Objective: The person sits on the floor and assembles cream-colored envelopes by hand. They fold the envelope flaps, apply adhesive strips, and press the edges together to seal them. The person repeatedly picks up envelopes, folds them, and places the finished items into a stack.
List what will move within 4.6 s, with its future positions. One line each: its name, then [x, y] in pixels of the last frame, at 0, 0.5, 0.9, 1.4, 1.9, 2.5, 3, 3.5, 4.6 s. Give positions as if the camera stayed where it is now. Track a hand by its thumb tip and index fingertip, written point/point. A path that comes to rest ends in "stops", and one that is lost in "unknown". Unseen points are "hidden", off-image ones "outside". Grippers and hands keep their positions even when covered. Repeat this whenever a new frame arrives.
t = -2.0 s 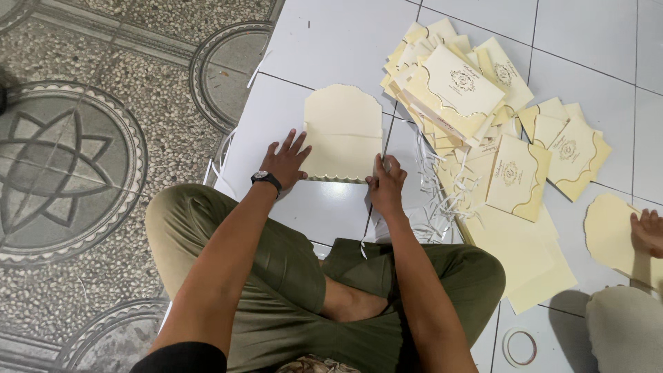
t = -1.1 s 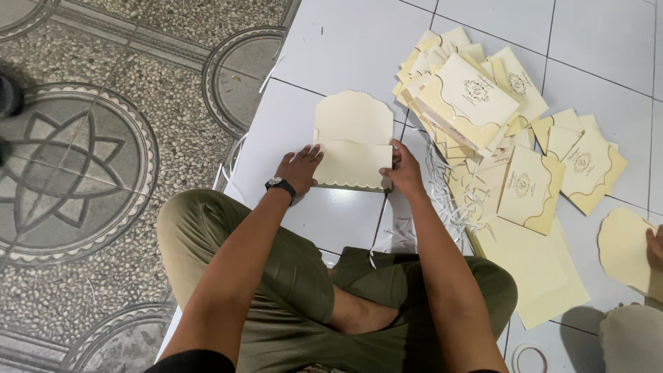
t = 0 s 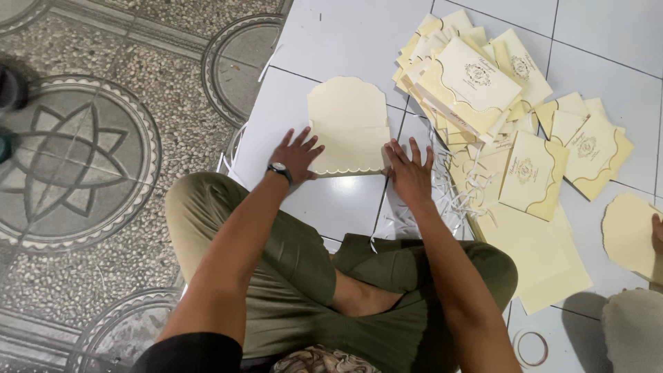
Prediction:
cream scalloped envelope: [348, 127] [318, 145] [320, 155] stops
white adhesive backing strip: hidden hidden hidden hidden hidden [343, 181] [389, 181] [454, 179] hidden
left hand: [317, 178]/[321, 149] [322, 200]/[333, 183] [336, 186]/[338, 183] [340, 181]/[341, 181] [340, 183]/[344, 182] [339, 184]/[344, 181] [341, 179]/[340, 179] [340, 179]/[339, 177] [343, 202]/[352, 188]
right hand: [385, 168]/[386, 146] [351, 198]/[344, 183] [349, 194]/[344, 185] [349, 186]/[348, 183] [349, 187]/[349, 183] [348, 186]/[350, 183] [399, 175]/[399, 177] [468, 185]/[494, 187] [371, 191]/[365, 189]

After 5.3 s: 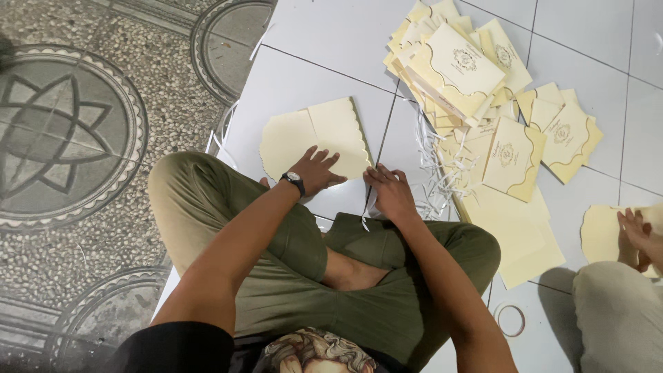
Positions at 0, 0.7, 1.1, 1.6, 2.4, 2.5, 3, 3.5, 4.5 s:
cream scalloped envelope: [315, 143] [320, 137] stops
left hand: [326, 186]/[343, 179] [322, 183]/[338, 156] [342, 192]/[352, 157] [348, 177]/[359, 152] [355, 174]/[354, 143] stops
right hand: [380, 194]/[364, 175] [358, 162]/[369, 149] [358, 162]/[367, 154] [361, 158]/[362, 137] [356, 144]/[357, 125] [357, 144]/[356, 126] [359, 146]/[355, 130] [357, 148]/[351, 132] [357, 148]/[356, 150]

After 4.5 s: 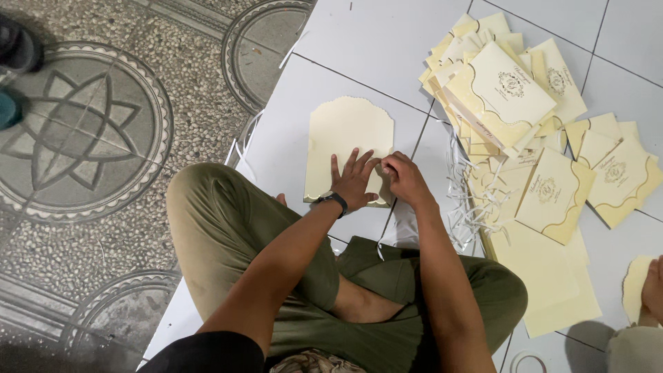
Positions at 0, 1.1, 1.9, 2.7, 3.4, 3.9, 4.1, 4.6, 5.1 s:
cream scalloped envelope: [350, 151] [350, 150] [350, 150] [348, 151] [353, 153] [356, 151] [357, 160] [373, 165] [369, 191]
left hand: [375, 197]/[378, 160] [376, 196]/[379, 157] [378, 196]/[389, 176] [377, 199]/[389, 180] [362, 223]/[378, 197] [314, 190]/[325, 152] [325, 156]/[315, 136] [345, 153]/[348, 143] [344, 155]/[352, 148]
right hand: [384, 168]/[383, 170] [411, 180]/[393, 159] [395, 168]/[389, 160] [384, 159]/[396, 145] [379, 193]/[398, 155] [373, 206]/[390, 168] [381, 190]/[397, 166] [411, 179]/[419, 168] [421, 186]/[422, 175]

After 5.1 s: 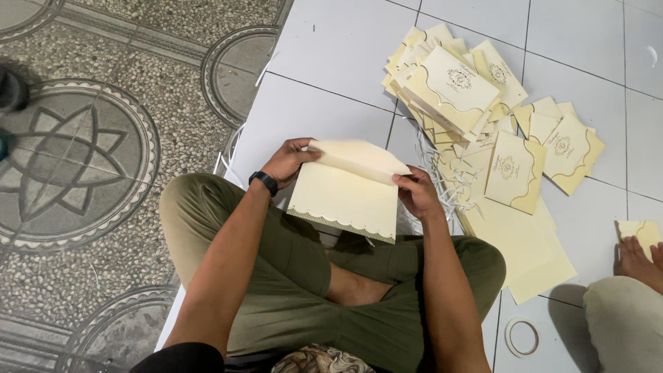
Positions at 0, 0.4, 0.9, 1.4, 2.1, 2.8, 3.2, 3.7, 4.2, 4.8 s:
cream scalloped envelope: [348, 189] [347, 196] [359, 195] [388, 208] [402, 198] [452, 122] [458, 75] stops
cream scalloped envelope: [507, 235] [507, 235] [507, 235] [507, 235] [507, 235] [507, 235] [507, 235] [513, 227] [521, 213] [401, 150]
left hand: [320, 154]/[326, 148] [326, 161]/[331, 149] [359, 172]/[364, 172] [355, 210]/[369, 203] [363, 231]/[356, 210] [347, 159]/[343, 158] [345, 166]/[335, 162] [355, 178]/[344, 168] [354, 180]/[344, 168] [390, 184]/[384, 164]
right hand: [394, 177]/[393, 167] [388, 182]/[387, 177] [365, 181]/[371, 180] [438, 203]/[437, 202] [425, 222]/[422, 226] [500, 133]/[509, 137] [508, 142]/[509, 134] [485, 241]/[486, 237] [573, 232]/[568, 224] [386, 241]/[378, 216]

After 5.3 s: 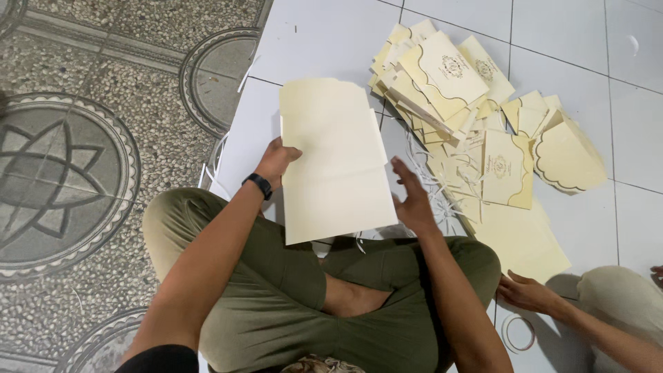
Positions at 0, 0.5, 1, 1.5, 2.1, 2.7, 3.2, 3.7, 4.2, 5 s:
cream scalloped envelope: [334, 161] [323, 155] [325, 156] [329, 134] [323, 132] [318, 129] [317, 128] [313, 128] [307, 165] [311, 166]
left hand: [302, 152]/[302, 140] [277, 174]/[280, 160] [283, 189]/[291, 163] [297, 176]/[291, 173] [293, 172]/[283, 151] [293, 174]/[286, 140] [289, 181]/[294, 146] [301, 185]/[294, 148] [323, 204]/[326, 188] [334, 185]/[334, 185]
right hand: [390, 192]/[396, 161] [375, 194]/[377, 169] [365, 203]/[362, 163] [363, 171]/[369, 174] [353, 169]/[363, 146] [350, 162]/[361, 129] [352, 168]/[356, 134] [349, 183]/[343, 162] [335, 198]/[334, 186] [341, 190]/[339, 184]

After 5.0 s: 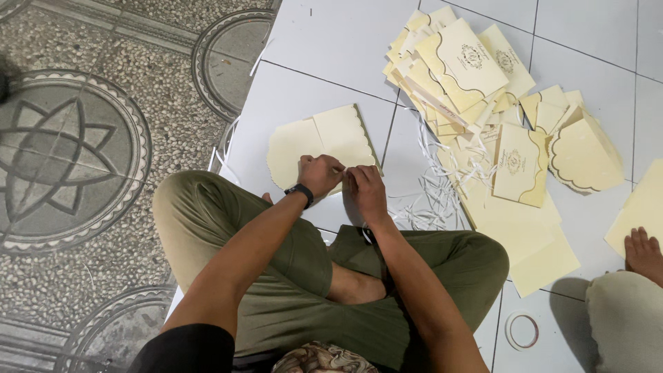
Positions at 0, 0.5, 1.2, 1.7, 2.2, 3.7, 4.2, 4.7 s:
cream scalloped envelope: [322, 150] [318, 159] [312, 164] [312, 167] [310, 167] [313, 162] stops
left hand: [343, 172]/[343, 172] [346, 176]/[348, 174] [346, 177]/[347, 178] [346, 179]/[348, 179] [347, 177]/[348, 178] [343, 171]/[337, 172] [342, 167]/[337, 169] [341, 186]/[342, 183]
right hand: [350, 177]/[349, 171] [352, 176]/[353, 171] [354, 174]/[353, 173] [355, 176]/[353, 175] [354, 174]/[353, 173] [376, 173]/[385, 150] [355, 179]/[368, 163] [341, 198]/[361, 166]

